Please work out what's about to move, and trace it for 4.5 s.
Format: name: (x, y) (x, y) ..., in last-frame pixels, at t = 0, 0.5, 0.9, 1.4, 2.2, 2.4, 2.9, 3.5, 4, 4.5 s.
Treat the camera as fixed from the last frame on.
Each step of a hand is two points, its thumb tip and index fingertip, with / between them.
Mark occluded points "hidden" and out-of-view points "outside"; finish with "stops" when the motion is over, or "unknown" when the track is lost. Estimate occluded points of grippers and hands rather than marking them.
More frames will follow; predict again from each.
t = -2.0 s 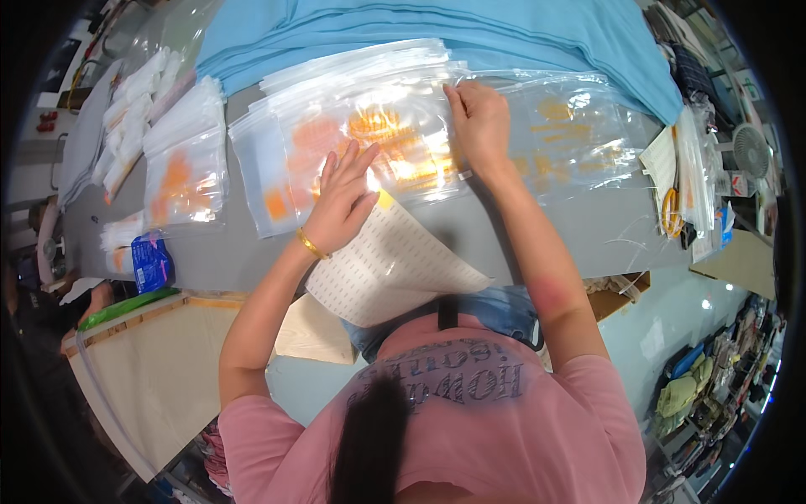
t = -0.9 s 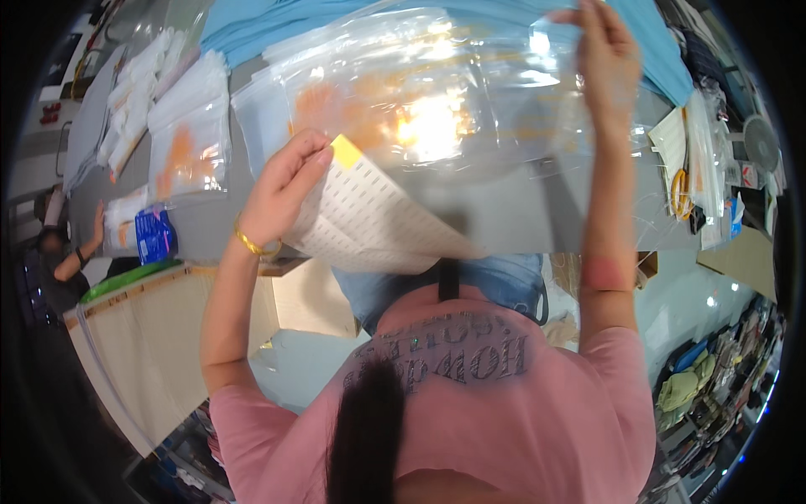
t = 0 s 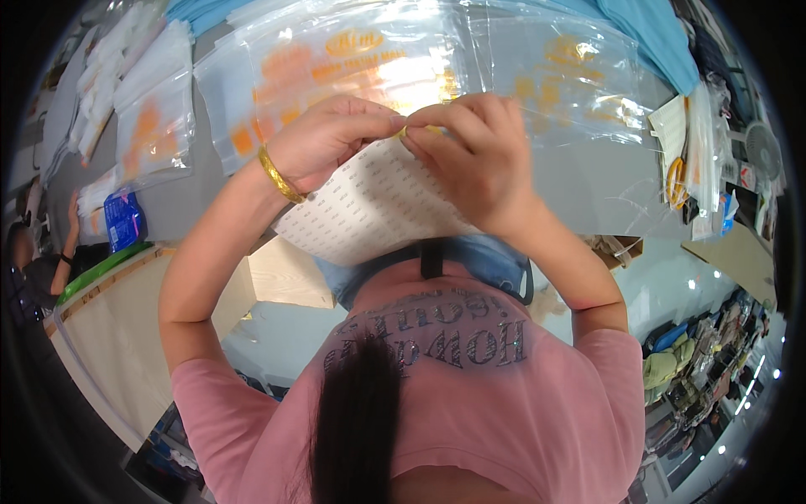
white label sheet with yellow backing: (375, 205) (374, 213) (408, 202) (384, 210) (415, 214) (418, 216) (355, 197) (350, 187) (390, 194) (389, 198)
clear zip bag with orange print: (353, 73) (353, 73) (353, 73) (353, 73) (353, 73) (353, 73) (360, 63) (515, 66) (562, 76) (562, 76)
small white sticker: hidden hidden hidden (418, 144) (458, 105) (455, 106) hidden hidden hidden hidden
left hand: (394, 122)/(411, 135) (397, 136)/(408, 148) (410, 132)/(411, 143) (418, 133)/(425, 154) (415, 152)/(414, 147) (418, 153)/(420, 145) (315, 120)/(309, 130) (294, 118)/(296, 132) (394, 97)/(405, 108) (402, 145)/(399, 152)
right hand: (423, 149)/(419, 140) (428, 171)/(417, 150) (466, 161)/(468, 143) (430, 165)/(430, 151) (466, 108)/(472, 111) (465, 107)/(481, 101) (463, 60)/(468, 53) (617, 31)/(596, 17) (431, 131)/(432, 111) (441, 180)/(445, 169)

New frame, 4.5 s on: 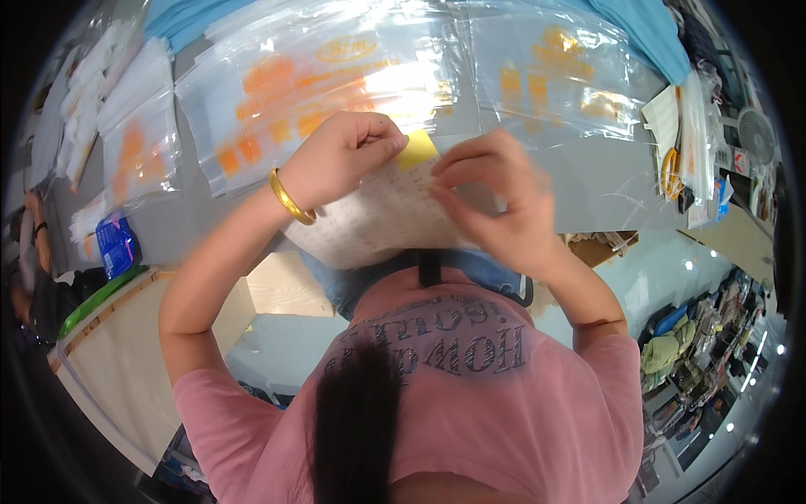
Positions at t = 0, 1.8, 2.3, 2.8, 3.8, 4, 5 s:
white label sheet with yellow backing: (384, 212) (380, 209) (400, 202) (379, 213) (364, 238) (368, 237) (387, 220)
clear zip bag with orange print: (350, 78) (545, 66) (554, 74) stops
small white sticker: hidden hidden hidden hidden (373, 173) (370, 196) hidden
left hand: (394, 156)/(392, 163) (371, 153)/(368, 167) (393, 145)/(406, 144) (382, 158)/(402, 145) (379, 153)/(390, 173) (378, 173)/(382, 181) (356, 167)/(352, 164)
right hand: (438, 195)/(441, 184) (625, 20)/(637, 24) (448, 144)/(453, 98) (410, 148)/(402, 129) (391, 188)/(382, 178) (386, 185)/(387, 175) (378, 63)/(404, 58)

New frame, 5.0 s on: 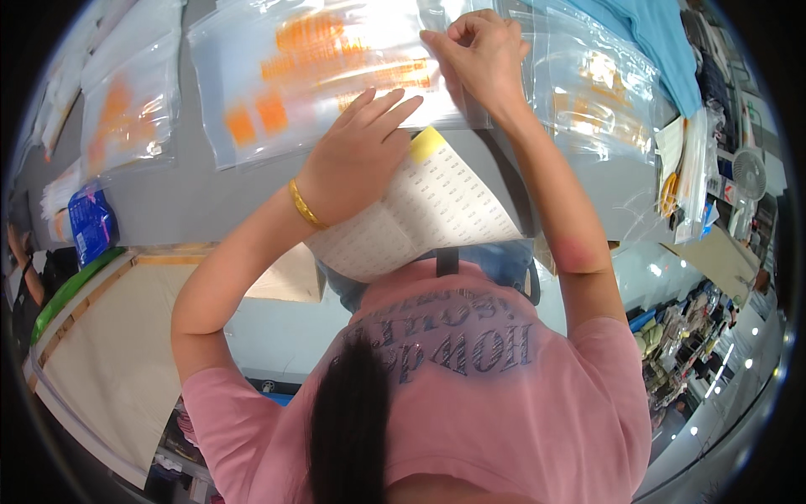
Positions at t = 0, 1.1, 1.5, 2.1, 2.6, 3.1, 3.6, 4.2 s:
white label sheet with yellow backing: (422, 212) (392, 190) (421, 196) (422, 201) (428, 200) (431, 204) (424, 200) (407, 185)
clear zip bag with orange print: (346, 66) (373, 37) (592, 88) stops
clear zip bag with orange print: hidden hidden (360, 59) (360, 59) (360, 59) (360, 59) (360, 59) (340, 56)
small white sticker: hidden hidden hidden (432, 120) (496, 150) (445, 91) hidden hidden
left hand: (393, 151)/(389, 147) (345, 142)/(348, 144) (410, 114)/(417, 123) (419, 114)/(412, 138) (413, 151)/(401, 157) (411, 152)/(402, 150) (399, 136)/(391, 138) (384, 123)/(370, 128)
right hand: (429, 44)/(454, 45) outside (642, 65)/(653, 53) (443, 137)/(445, 118) (502, 152)/(503, 141) (455, 97)/(460, 97) (452, 37)/(472, 41) (437, 7)/(443, 6)

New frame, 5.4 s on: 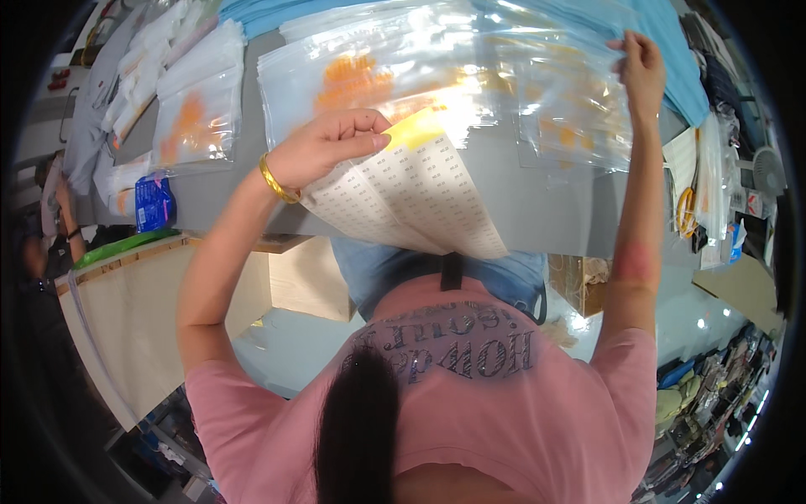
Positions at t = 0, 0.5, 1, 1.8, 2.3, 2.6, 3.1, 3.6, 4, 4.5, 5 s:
white label sheet with yellow backing: (403, 195) (414, 207) (427, 215) (429, 210) (426, 211) (421, 211) (415, 194) (456, 193) (435, 209) (416, 222) (444, 209)
clear zip bag with orange print: (359, 91) (359, 91) (359, 91) (359, 91) (359, 91) (360, 97) (484, 76) (577, 97) stops
small white sticker: hidden (432, 149) (465, 99) hidden hidden hidden hidden hidden hidden hidden hidden
small white sticker: hidden hidden hidden hidden hidden hidden hidden hidden hidden (439, 178) (459, 99)
left hand: (383, 142)/(391, 149) (419, 143)/(427, 150) (415, 161)/(411, 158) (415, 160)/(414, 157) (414, 156)/(406, 160) (415, 155)/(403, 160) (402, 138)/(391, 150) (452, 130)/(445, 141) (444, 158)/(454, 155) (448, 164)/(452, 176) (423, 167)/(417, 162)
right hand: (623, 35)/(621, 35) (448, 167)/(446, 153) (479, 101)/(480, 101) (436, 39)/(453, 32) (440, 24)/(442, 19) (436, 26)/(438, 23) (582, 2)/(577, 5) (505, 129)/(506, 92) (462, 154)/(459, 137) (456, 187)/(455, 176) (467, 102)/(471, 101)

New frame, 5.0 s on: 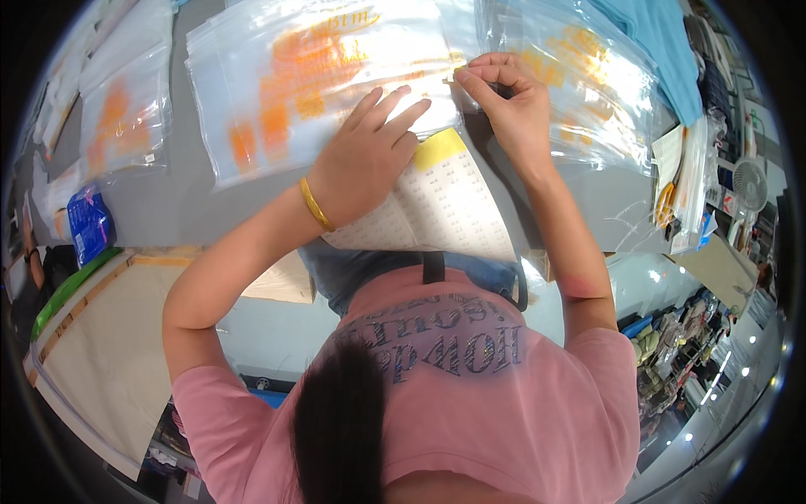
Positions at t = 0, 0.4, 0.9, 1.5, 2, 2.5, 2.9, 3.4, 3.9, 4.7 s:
white label sheet with yellow backing: (428, 205) (435, 209) (440, 205) (440, 201) (422, 203) (409, 222) (420, 205) (424, 205) (406, 195) (414, 198)
clear zip bag with orange print: (330, 69) (330, 69) (330, 69) (335, 75) (554, 79) (584, 87) (584, 87) (584, 87) (584, 87) hidden
clear zip bag with orange print: hidden hidden hidden hidden (324, 80) (324, 80) (324, 80) (324, 80) (319, 77) (563, 78)
small white sticker: (451, 76) (481, 80) (452, 92) hidden hidden hidden hidden hidden hidden hidden
small white sticker: hidden hidden hidden hidden hidden (437, 161) (459, 96) (424, 99) hidden hidden
left hand: (402, 155)/(395, 149) (410, 160)/(403, 153) (412, 154)/(411, 143) (407, 163)/(406, 155) (406, 150)/(405, 165) (431, 153)/(425, 172) (396, 155)/(395, 150) (402, 157)/(399, 148) (386, 137)/(371, 139) (383, 156)/(389, 160)
right hand: (462, 81)/(465, 79) (490, 82)/(492, 81) (460, 99)/(467, 95) (451, 29)/(459, 32) (644, 48)/(644, 47) (451, 175)/(456, 172) (474, 100)/(475, 99) (439, 97)/(458, 84) (426, 29)/(435, 27) (659, 54)/(667, 51)

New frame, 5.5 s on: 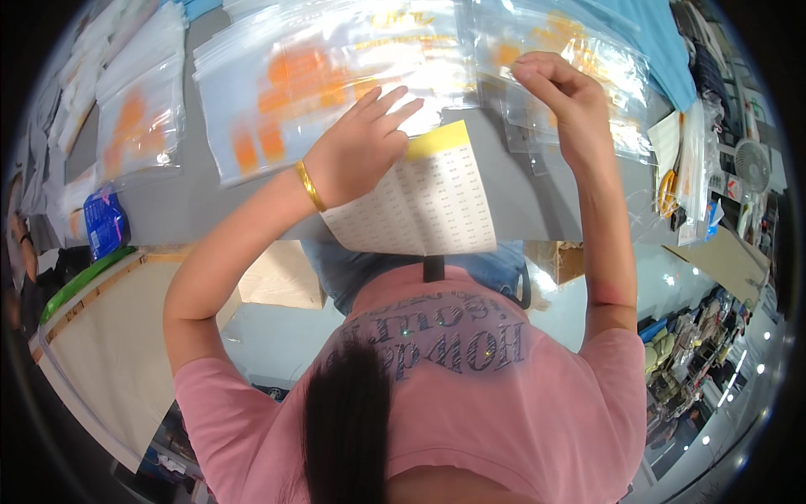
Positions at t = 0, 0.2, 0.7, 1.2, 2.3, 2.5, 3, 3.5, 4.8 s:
white label sheet with yellow backing: (416, 202) (413, 203) (439, 205) (446, 202) (410, 201) (408, 199) (426, 181) (423, 210) (413, 205)
clear zip bag with orange print: (371, 60) (371, 60) (371, 60) (371, 60) (371, 60) (361, 51) (573, 74) stops
small white sticker: (506, 72) (499, 74) (482, 98) hidden hidden hidden hidden hidden hidden
left hand: (392, 145)/(385, 144) (376, 162)/(372, 157) (418, 159)/(421, 151) (431, 150)/(430, 144) (370, 172)/(350, 174) (373, 168)/(355, 169) (386, 136)/(389, 150) (414, 161)/(421, 161) (380, 177)/(374, 172)
right hand: (518, 78)/(517, 77) (506, 73)/(506, 72) (493, 96)/(494, 99) (484, 77)/(509, 77) (491, 10)/outside outside (650, 27)/(658, 29) (445, 160)/(435, 144) (460, 122)/(459, 120)

